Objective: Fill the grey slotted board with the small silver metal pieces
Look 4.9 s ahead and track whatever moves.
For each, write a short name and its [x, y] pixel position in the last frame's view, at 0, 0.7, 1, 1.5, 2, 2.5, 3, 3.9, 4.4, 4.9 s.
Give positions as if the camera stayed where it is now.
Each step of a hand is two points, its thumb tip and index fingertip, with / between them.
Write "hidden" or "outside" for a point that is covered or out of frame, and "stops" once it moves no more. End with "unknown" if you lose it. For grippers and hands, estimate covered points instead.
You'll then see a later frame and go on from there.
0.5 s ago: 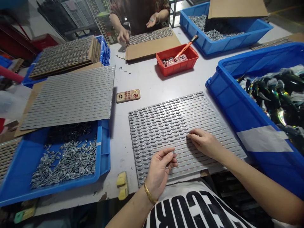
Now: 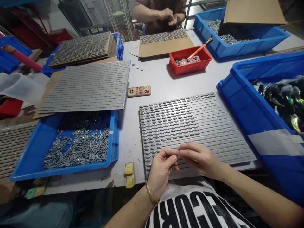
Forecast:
handful of small silver metal pieces: [165, 162] [146, 169] [151, 165] [160, 164] [140, 159] [151, 163] [160, 154] hidden hidden hidden
left hand: [177, 155]/[177, 155] [149, 156]/[149, 153] [152, 153]/[153, 148] [157, 151]/[161, 146] [139, 153]/[140, 146] [152, 153]/[155, 152] [157, 146]/[166, 143] [164, 151]/[166, 153] [169, 151]/[169, 149] [176, 151]/[174, 149]
right hand: [187, 157]/[177, 154] [169, 147]/[163, 146] [167, 152]/[160, 147] [173, 161]/[167, 160] [177, 144]/[171, 145] [176, 147]/[169, 146] [168, 156]/[161, 155] [180, 146]/[173, 143] [182, 146]/[175, 143] [185, 152]/[179, 151]

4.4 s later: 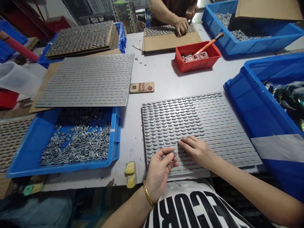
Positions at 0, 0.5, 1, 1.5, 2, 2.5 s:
left hand: [174, 153]/[174, 150] [181, 152]/[179, 150] [169, 145]/[176, 146] [176, 142]/[184, 142] [183, 151]/[182, 149] [184, 148]/[185, 150]
right hand: [186, 147]/[178, 143] [191, 154]/[184, 152] [191, 144]/[184, 143] [185, 157]/[176, 155] [196, 142]/[193, 141] [196, 141]/[192, 143]

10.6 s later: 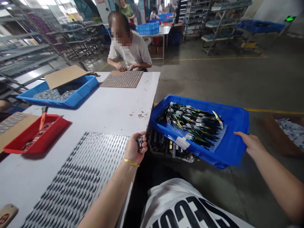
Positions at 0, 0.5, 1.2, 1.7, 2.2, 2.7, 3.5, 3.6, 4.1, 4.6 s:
large blue bin of shiny dark parts: [199, 129] [164, 134] stops
handful of small silver metal pieces: [140, 143] [132, 175] outside outside outside outside [104, 226] [105, 227] outside outside
left hand: [142, 134]/[144, 133] [132, 159]/[134, 159] [91, 210]/[100, 208] outside outside [97, 213]/[105, 207] [97, 212]/[106, 204] [97, 212]/[107, 204] [95, 215]/[105, 210] outside
right hand: [234, 130]/[235, 132] [194, 126]/[194, 120] [95, 208]/[92, 214] outside [100, 189]/[97, 196] [108, 176]/[105, 183] [106, 175]/[100, 182] [105, 174]/[100, 182] [104, 173]/[101, 182] outside

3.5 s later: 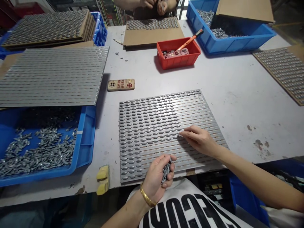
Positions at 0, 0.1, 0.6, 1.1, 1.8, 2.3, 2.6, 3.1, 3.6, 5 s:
handful of small silver metal pieces: [166, 171] [166, 171] [165, 173] [151, 175] [126, 192] [129, 194] [132, 193] [133, 189] [134, 176] [140, 182]
left hand: [170, 155]/[174, 159] [169, 155]/[174, 159] [169, 157]/[171, 161] [162, 168]/[158, 174] [129, 174]/[133, 175] [135, 175]/[139, 175] [137, 176]/[140, 175] [137, 171]/[140, 172] [142, 168]/[142, 170] [141, 167]/[147, 165]
right hand: [187, 137]/[179, 136] [186, 136]/[178, 135] [187, 135]/[178, 135] [164, 175]/[160, 177] [148, 155]/[141, 153] [148, 156]/[141, 153] [153, 153]/[145, 150] [154, 147]/[149, 146] [146, 173]/[143, 173] [157, 153]/[148, 152]

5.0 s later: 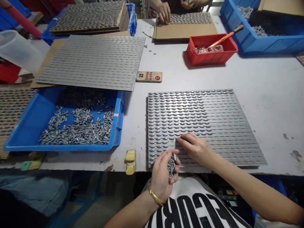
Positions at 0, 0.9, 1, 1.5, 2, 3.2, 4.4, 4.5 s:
handful of small silver metal pieces: [172, 166] [182, 165] [179, 164] [179, 168] [177, 165] [183, 162] [190, 164] [193, 165]
left hand: [174, 152]/[177, 152] [183, 149]/[184, 154] [179, 149]/[183, 151] [182, 153]/[183, 153] [183, 154]/[180, 152] [185, 149]/[187, 149] [190, 145]/[198, 154] [194, 146]/[198, 153]
right hand: [185, 143]/[175, 141] [191, 156]/[189, 155] [192, 150]/[190, 148] [189, 140]/[182, 139] [190, 141]/[182, 138] [198, 142]/[189, 141] [200, 161]/[191, 154] [202, 158]/[193, 153]

